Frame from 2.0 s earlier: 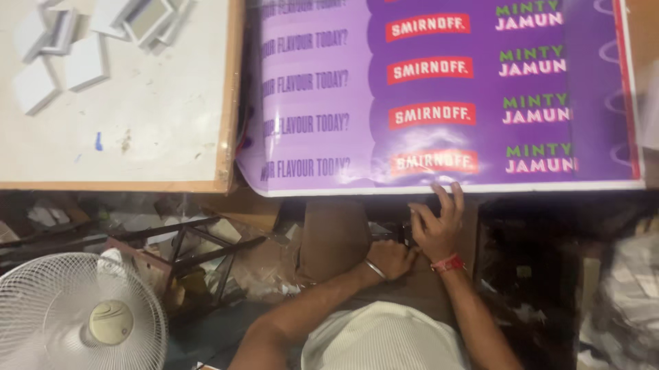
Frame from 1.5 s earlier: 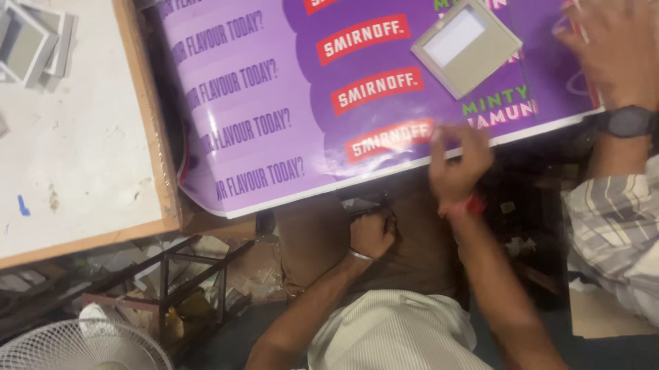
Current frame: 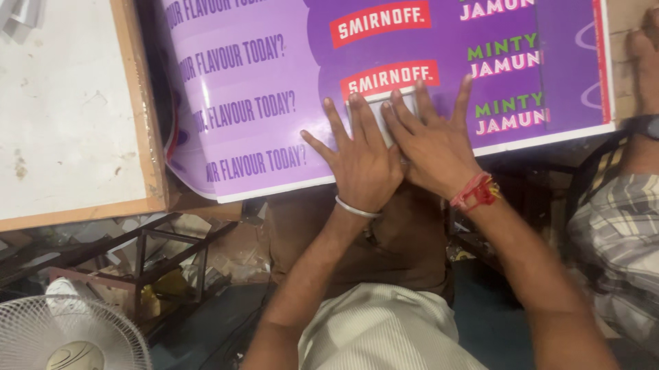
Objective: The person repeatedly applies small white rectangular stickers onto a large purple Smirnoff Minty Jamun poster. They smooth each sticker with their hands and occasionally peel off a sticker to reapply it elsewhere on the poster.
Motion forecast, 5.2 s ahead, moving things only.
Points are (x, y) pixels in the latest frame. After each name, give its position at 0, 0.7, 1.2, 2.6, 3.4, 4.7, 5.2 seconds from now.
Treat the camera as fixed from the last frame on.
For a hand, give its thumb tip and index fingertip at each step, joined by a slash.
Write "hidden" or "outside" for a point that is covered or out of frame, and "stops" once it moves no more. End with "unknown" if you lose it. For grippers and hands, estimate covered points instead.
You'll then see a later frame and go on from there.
small white and grey cardboard box lid: (391, 125) (392, 132) (399, 114) (399, 138) (394, 138) (395, 138) (383, 137)
left hand: (391, 142)/(356, 99) (404, 197)/(362, 163) (365, 103)/(365, 40) (368, 123)/(368, 73) (403, 141)/(370, 91) (380, 142)/(376, 92) (399, 153)/(356, 104)
right hand: (400, 152)/(387, 101) (385, 140)/(395, 91) (403, 158)/(376, 110) (424, 183)/(396, 96) (412, 180)/(401, 107) (411, 182)/(377, 102) (388, 177)/(390, 110)

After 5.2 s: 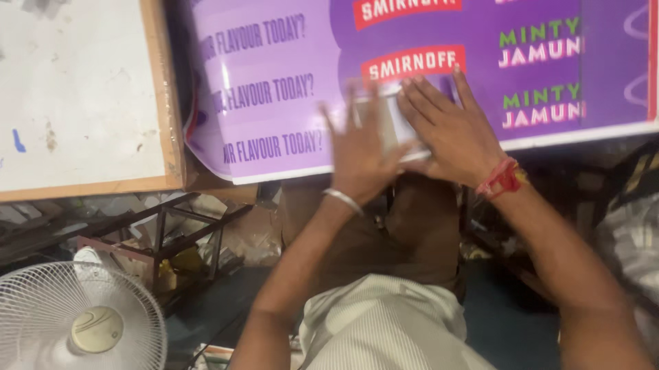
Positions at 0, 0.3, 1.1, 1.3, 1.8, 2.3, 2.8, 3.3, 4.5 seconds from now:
small white and grey cardboard box lid: (393, 125) (393, 132) (439, 9) hidden hidden hidden hidden hidden hidden
left hand: (409, 143)/(368, 91) (375, 139)/(333, 98) (439, 102)/outside (486, 120)/(498, 18) (449, 151)/(451, 87) (449, 153)/(450, 87) (449, 155)/(453, 85) (452, 153)/(455, 84) (454, 149)/(457, 82)
right hand: (398, 168)/(403, 99) (398, 177)/(402, 111) (498, 83)/(515, 49) (490, 88)/(501, 63) (455, 95)/(460, 85) (454, 96)/(459, 87) (456, 96)/(460, 87) (458, 99)/(463, 88) (459, 97)/(465, 86)

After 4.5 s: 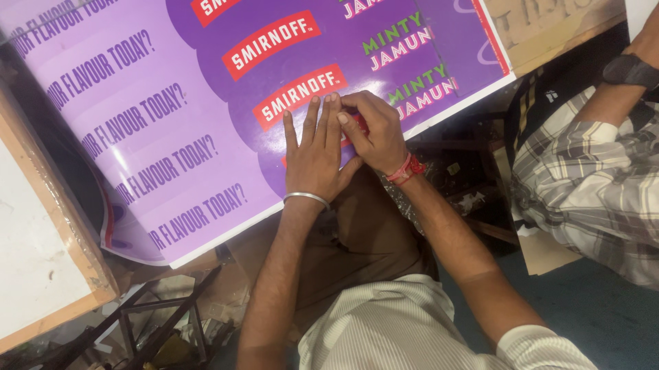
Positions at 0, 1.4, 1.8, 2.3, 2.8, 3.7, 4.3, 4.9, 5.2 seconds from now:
left hand: (361, 157)/(334, 100) (348, 148)/(345, 113) (345, 146)/(345, 112) (336, 135)/(328, 105) (343, 121)/(332, 97) (331, 97)/(325, 93) (324, 101)/(318, 91) (320, 100)/(313, 85) (319, 101)/(316, 97)
right hand: (340, 114)/(342, 102) (339, 204)/(354, 136) (348, 201)/(353, 140) (363, 200)/(345, 157) (323, 136)/(296, 125) (304, 105)/(284, 89) (302, 112)/(281, 94) (299, 109)/(277, 92) (296, 108)/(275, 90)

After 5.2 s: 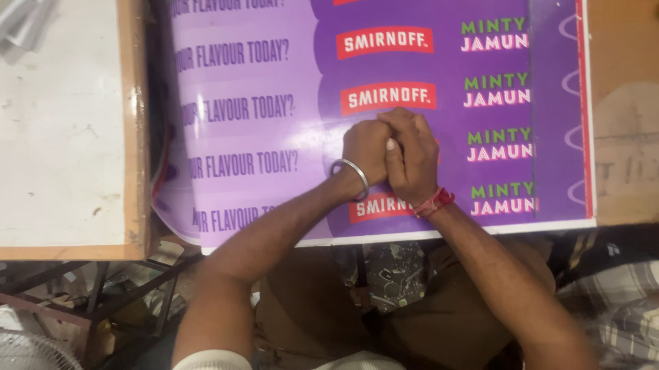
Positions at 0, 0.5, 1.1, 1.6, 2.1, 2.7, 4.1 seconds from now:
small white and grey cardboard box lid: hidden hidden hidden hidden (613, 137) (471, 155) (421, 193)
left hand: (399, 148)/(397, 144) (400, 145)/(392, 143) (398, 146)/(393, 142) (399, 144)/(392, 143) (396, 144)/(390, 137) (408, 132)/(399, 119) (411, 218)/(387, 160)
right hand: (393, 141)/(385, 119) (388, 136)/(380, 115) (385, 139)/(374, 118) (385, 135)/(375, 114) (383, 135)/(371, 114) (445, 146)/(477, 104) (432, 155)/(428, 159)

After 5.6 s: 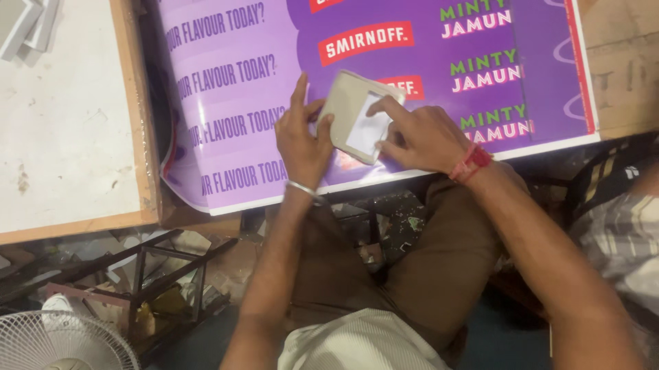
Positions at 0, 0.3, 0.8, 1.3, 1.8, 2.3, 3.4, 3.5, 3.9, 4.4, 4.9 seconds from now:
small white and grey cardboard box lid: (360, 117) (360, 121) (373, 112) (364, 110) (348, 116) (344, 122) (350, 118) (352, 119) (347, 119) stops
left hand: (332, 117)/(304, 76) (338, 112)/(357, 67) (368, 120)/(338, 72) (369, 128)/(316, 88) (356, 118)/(306, 81) (373, 137)/(357, 88) (334, 80)/(320, 87) (336, 91)/(321, 98) (331, 127)/(314, 100) (336, 132)/(327, 99) (334, 138)/(336, 99)
right hand: (380, 141)/(372, 110) (381, 152)/(353, 90) (389, 155)/(352, 88) (381, 152)/(348, 79) (368, 155)/(361, 82) (371, 156)/(363, 90) (373, 161)/(363, 90) (372, 160)/(364, 90) (367, 161)/(362, 88) (342, 145)/(364, 86) (343, 145)/(365, 89)

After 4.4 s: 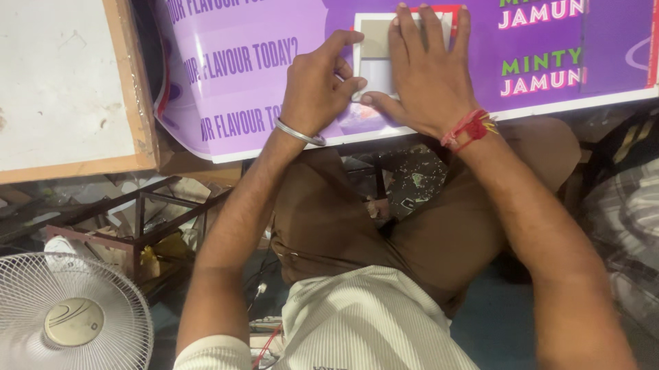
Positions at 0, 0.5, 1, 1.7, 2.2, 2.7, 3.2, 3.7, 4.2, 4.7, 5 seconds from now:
small white and grey cardboard box lid: (389, 58) (388, 59) (393, 59) (365, 60) (382, 81) (374, 104) (380, 106) (378, 104) (388, 108) stops
left hand: (363, 81)/(359, 38) (358, 88)/(368, 39) (359, 95)/(358, 41) (346, 130)/(318, 95) (348, 24)/outside (346, 86)/(317, 18) (349, 88)/(362, 10) (348, 86)/(366, 12) (362, 86)/(395, 33) (354, 56)/(349, 42) (353, 85)/(348, 82)
right hand: (368, 98)/(403, 26) (368, 97)/(403, 30) (371, 98)/(407, 29) (386, 68)/(396, 41) (386, 129)/(385, 119) (367, 120)/(350, 108) (394, 84)/(397, 41) (394, 81)/(400, 52) (398, 77)/(388, 46) (394, 73)/(385, 58) (401, 69)/(387, 66)

